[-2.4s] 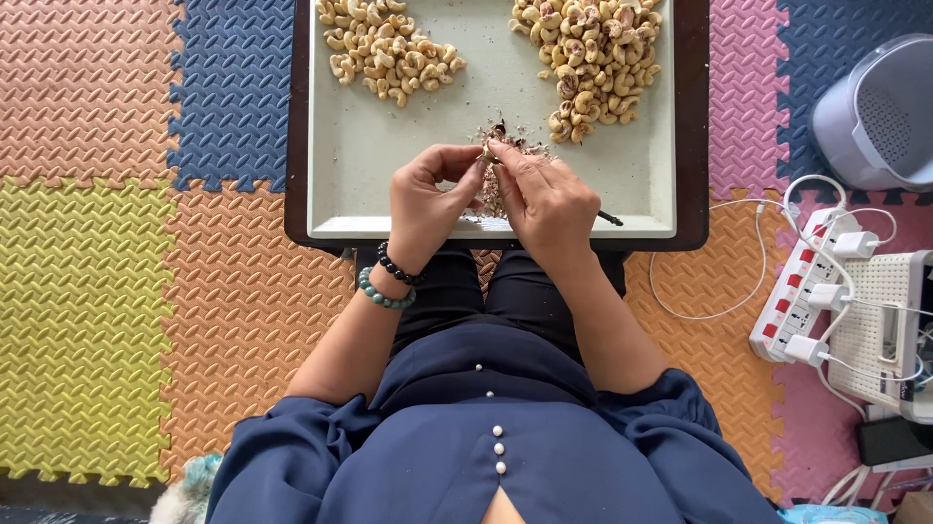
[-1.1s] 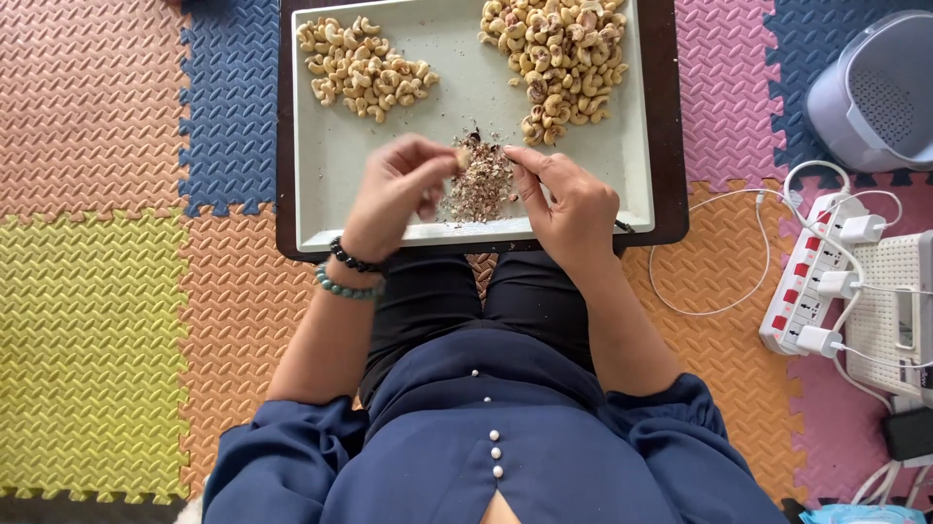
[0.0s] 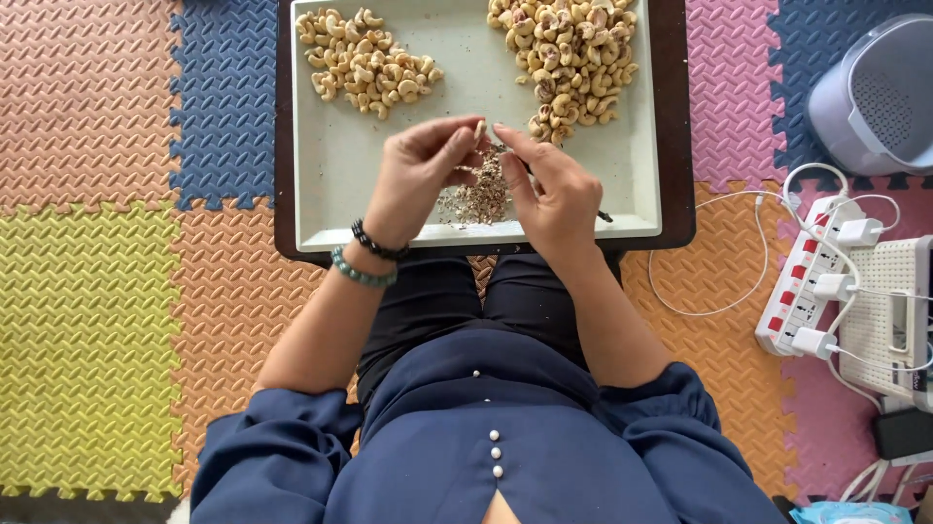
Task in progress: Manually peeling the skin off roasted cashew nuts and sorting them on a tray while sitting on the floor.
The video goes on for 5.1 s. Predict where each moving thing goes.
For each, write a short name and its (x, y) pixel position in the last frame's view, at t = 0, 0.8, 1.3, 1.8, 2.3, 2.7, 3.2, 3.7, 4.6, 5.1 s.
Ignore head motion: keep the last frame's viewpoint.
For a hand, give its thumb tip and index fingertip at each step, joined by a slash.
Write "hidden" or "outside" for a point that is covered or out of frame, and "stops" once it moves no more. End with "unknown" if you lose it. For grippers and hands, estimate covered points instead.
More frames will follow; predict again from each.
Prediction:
small black-handled peeling knife: (548, 178) (531, 186) (534, 185) stops
cashew nut: (480, 131) (469, 158) stops
left hand: (465, 136)/(474, 121) (471, 175)/(466, 144) (468, 177)/(466, 151) (465, 172)/(465, 140) (465, 173)/(469, 153) (470, 176)/(470, 155) (465, 175)/(469, 158) stops
right hand: (503, 152)/(494, 125) (480, 173)/(473, 150) (483, 171)/(472, 153) (495, 161)/(482, 146) (487, 170)/(477, 156) (486, 164)/(478, 155) (485, 171)/(474, 155) (487, 169)/(476, 154) stops

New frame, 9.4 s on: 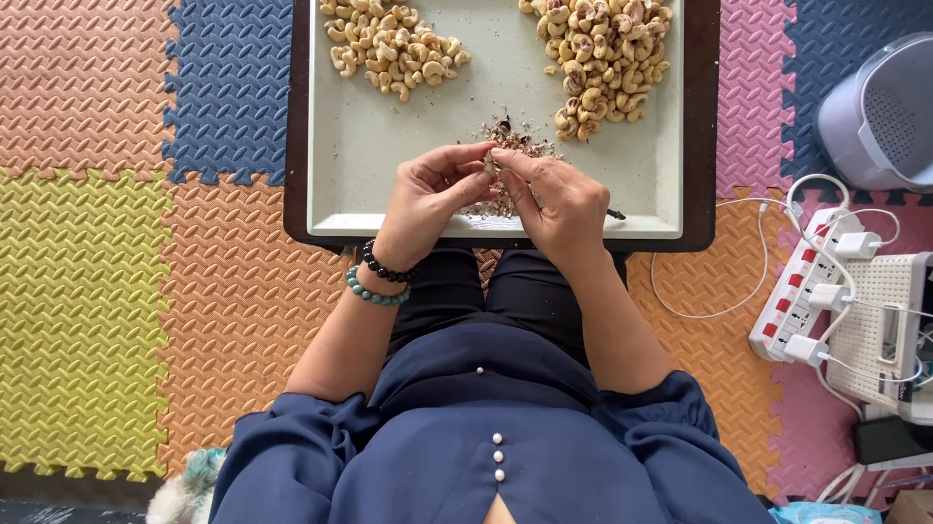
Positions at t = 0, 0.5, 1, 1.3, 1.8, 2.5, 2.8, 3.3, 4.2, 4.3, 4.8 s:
cashew nut: (490, 163) (492, 161) (487, 159) (488, 150) (451, 119) hidden hidden hidden hidden hidden hidden
cashew nut: hidden hidden hidden hidden hidden hidden (543, 11) (507, 140) (488, 146) stops
left hand: (488, 175)/(488, 145) (489, 171)/(490, 145) (486, 171)/(484, 139) (486, 168)/(484, 134) (438, 130)/(455, 101) (549, 23)/(561, 3) (542, 19)/(543, 2) (502, 151)/(496, 129) (484, 155)/(486, 131) stops
right hand: (506, 171)/(496, 157) (512, 159)/(500, 144) (508, 166)/(495, 158) (511, 166)/(504, 153) (508, 169)/(503, 156) (505, 168)/(501, 145) (513, 162)/(520, 135) (520, 155)/(512, 130) (508, 161)/(498, 149) stops

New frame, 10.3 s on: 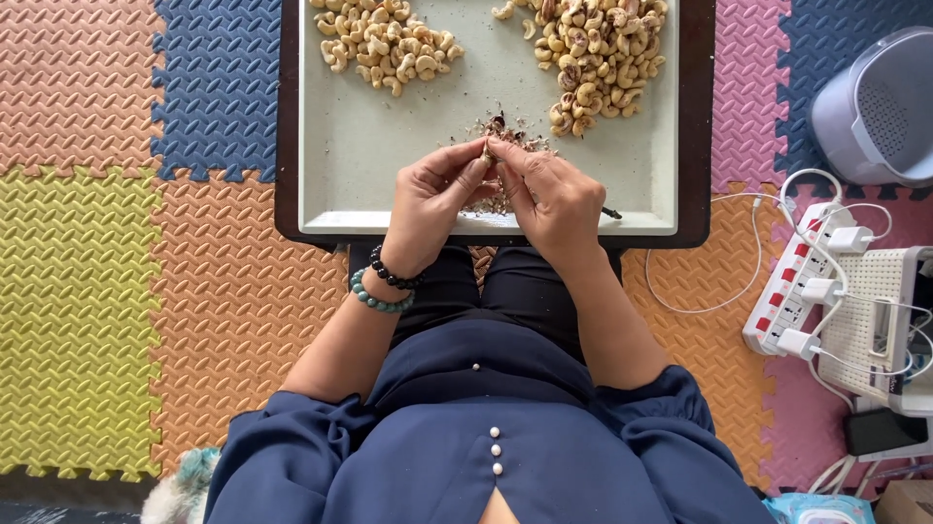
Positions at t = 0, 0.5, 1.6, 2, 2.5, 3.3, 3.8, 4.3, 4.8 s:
small black-handled peeling knife: (553, 180) (557, 180) (558, 183) (565, 181) (575, 179) (564, 181) stops
cashew nut: (485, 153) (489, 150) (409, 61) hidden hidden hidden hidden hidden hidden
cashew nut: hidden hidden hidden hidden (497, 131) (497, 147) stops
left hand: (480, 163)/(485, 141) (481, 161)/(486, 139) (424, 71)/(418, 45) (494, 12)/outside (488, 144)/(486, 129) (487, 159)/(487, 151) (496, 168)/(491, 152) stops
right hand: (504, 163)/(492, 146) (510, 156)/(499, 139) (506, 164)/(500, 146) (512, 164)/(509, 146) (525, 154)/(522, 137) (516, 158)/(507, 145) stops

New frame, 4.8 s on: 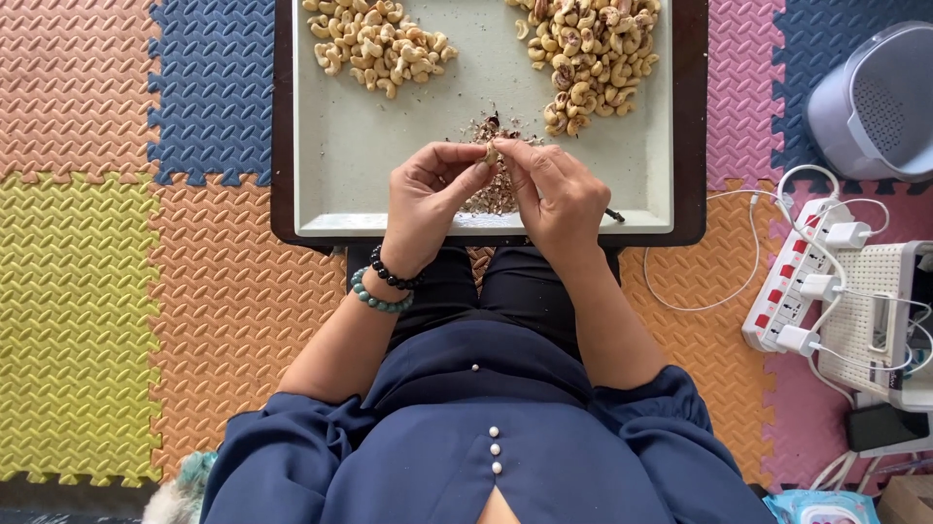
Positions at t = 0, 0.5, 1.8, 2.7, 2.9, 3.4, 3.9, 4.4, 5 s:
left hand: (487, 167)/(481, 152) (489, 170)/(483, 135) (481, 168)/(481, 138) (478, 161)/(473, 134) (482, 166)/(479, 138) stops

